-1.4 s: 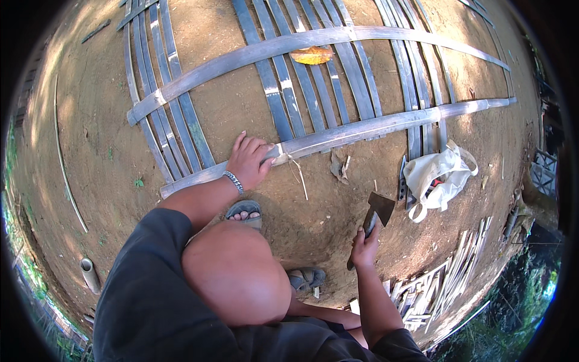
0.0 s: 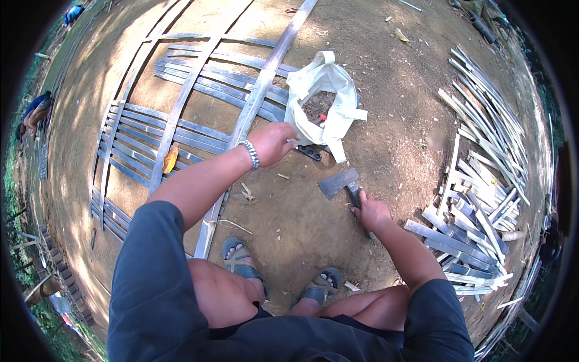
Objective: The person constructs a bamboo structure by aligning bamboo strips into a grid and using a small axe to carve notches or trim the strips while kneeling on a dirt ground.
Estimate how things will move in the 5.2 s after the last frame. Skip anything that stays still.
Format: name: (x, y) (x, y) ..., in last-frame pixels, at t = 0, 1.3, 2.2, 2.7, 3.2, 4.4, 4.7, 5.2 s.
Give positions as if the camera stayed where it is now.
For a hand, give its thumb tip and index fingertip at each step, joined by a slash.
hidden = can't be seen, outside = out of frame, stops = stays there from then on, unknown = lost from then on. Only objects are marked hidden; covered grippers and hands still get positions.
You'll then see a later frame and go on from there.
small axe: (351, 191) (346, 191) (359, 182) (267, 215) (281, 213) (268, 213) (261, 213) (230, 206)
left hand: (293, 145)/(293, 139) (302, 104)/(301, 102) (207, 205)/(207, 206) (213, 204)/(214, 202) stops
right hand: (355, 210)/(363, 190) (351, 210)/(360, 190) (370, 200)/(369, 179) (277, 233)/(268, 214) (284, 227)/(278, 208) (269, 225)/(264, 207) (263, 229)/(258, 210) (236, 219)/(231, 200)

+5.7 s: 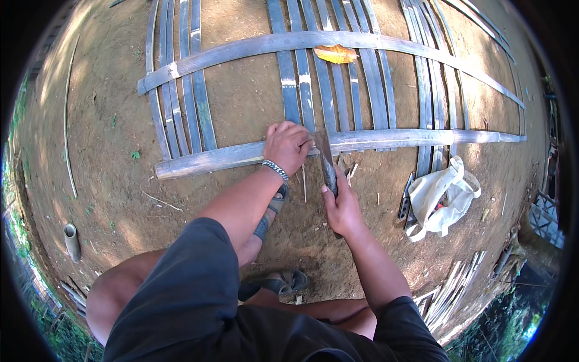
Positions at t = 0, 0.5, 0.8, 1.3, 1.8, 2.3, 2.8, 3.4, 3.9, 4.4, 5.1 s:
small axe: (328, 172) (336, 167) (330, 167) (335, 166) (336, 163) (332, 166) (329, 169) (340, 167) (370, 198) (372, 239) (368, 236)
left hand: (310, 142)/(308, 140) (291, 131)/(294, 115) (290, 133)/(294, 115) (293, 135)/(303, 123) (295, 135)/(305, 123) (295, 135)/(305, 124) (296, 134)/(305, 122) (294, 136)/(304, 123) (291, 135)/(301, 122) (387, 147)/(395, 136) (433, 173)/(432, 177)
right hand: (325, 190)/(335, 167) (330, 187)/(339, 167) (328, 190)/(340, 162) (329, 186)/(339, 161) (325, 186)/(337, 161) (328, 186)/(339, 162) (327, 187)/(337, 166) (326, 193)/(336, 167) (362, 215)/(375, 194) (368, 259)/(382, 243) (363, 249)/(376, 240)

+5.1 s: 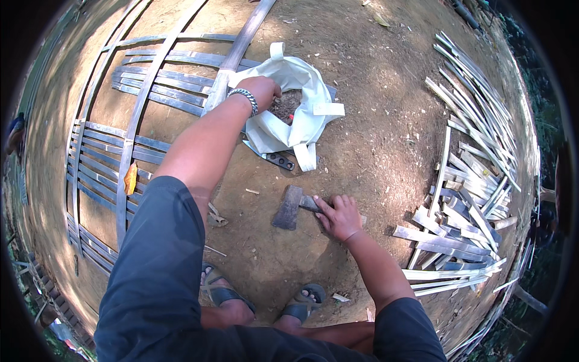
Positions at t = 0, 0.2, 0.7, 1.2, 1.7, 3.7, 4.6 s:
small axe: (305, 205) (305, 204) (305, 204) (303, 204) (316, 195) (227, 222) (230, 220)
left hand: (267, 98)/(276, 98) (269, 100)/(277, 100) (267, 104)/(269, 105) (259, 98)/(260, 96) (160, 194)/(160, 193) (174, 214)/(172, 210) (173, 219)/(173, 218)
right hand: (319, 215)/(316, 198) (319, 215)/(316, 198) (319, 215)/(315, 197) (319, 214)/(315, 196) (329, 207)/(329, 187) (233, 242)/(236, 224) (235, 239)/(239, 222)

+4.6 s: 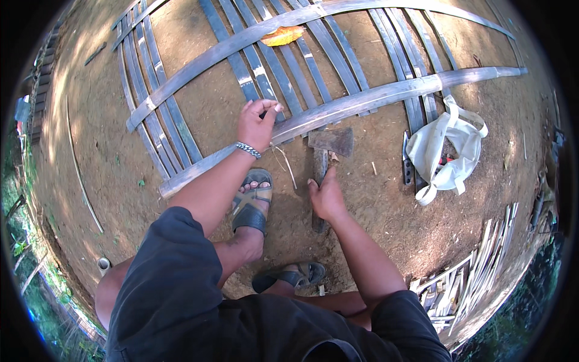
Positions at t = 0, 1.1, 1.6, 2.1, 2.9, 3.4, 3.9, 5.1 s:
small axe: (322, 163) (322, 162) (319, 160) (319, 160) (320, 161) (321, 161) (329, 162) (332, 149)
left hand: (277, 109)/(275, 107) (297, 112)/(299, 109) (296, 113)/(296, 110) (299, 117)/(295, 117) (303, 127)/(300, 126) stops
right hand: (311, 182)/(326, 171) (308, 180)/(321, 172) (307, 182)/(320, 169) (311, 182)/(325, 169) (312, 182)/(330, 167) (311, 183)/(325, 173) (314, 178)/(331, 162) (323, 169)/(332, 149)

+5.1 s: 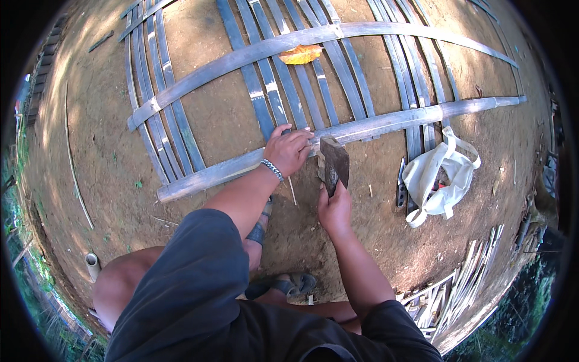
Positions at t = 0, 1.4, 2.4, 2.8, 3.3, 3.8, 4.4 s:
small axe: (333, 170) (332, 173) (337, 174) (334, 169) (344, 186) (370, 196) (371, 235)
left hand: (307, 148)/(306, 145) (296, 154)/(307, 127) (295, 145)/(308, 127) (295, 142)/(307, 126) (294, 143)/(309, 126) (287, 136)/(299, 116) (291, 159)/(306, 145)
right hand: (323, 189)/(333, 169) (321, 187)/(335, 163) (325, 190)/(336, 170) (324, 184)/(329, 167) (329, 187)/(338, 168) (366, 214)/(376, 193) (366, 248)/(379, 232)

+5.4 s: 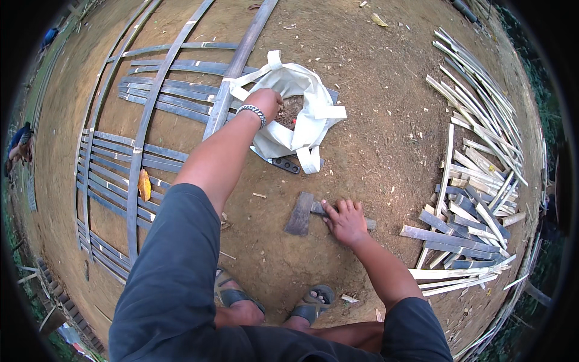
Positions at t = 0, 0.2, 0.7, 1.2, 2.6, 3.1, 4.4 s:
small axe: (315, 210) (314, 209) (314, 210) (320, 206) (244, 210) (238, 211) (228, 200)
left hand: (276, 107)/(278, 105) (275, 111)/(278, 109) (280, 107)/(278, 105) (226, 123)/(221, 125) (174, 199)/(176, 198) (187, 201)/(187, 201) (195, 206)/(195, 206)
right hand: (325, 218)/(322, 201) (324, 219)/(323, 202) (325, 221)/(323, 202) (331, 217)/(330, 199) (250, 232)/(248, 207) (243, 230)/(242, 206) (240, 214)/(234, 190)

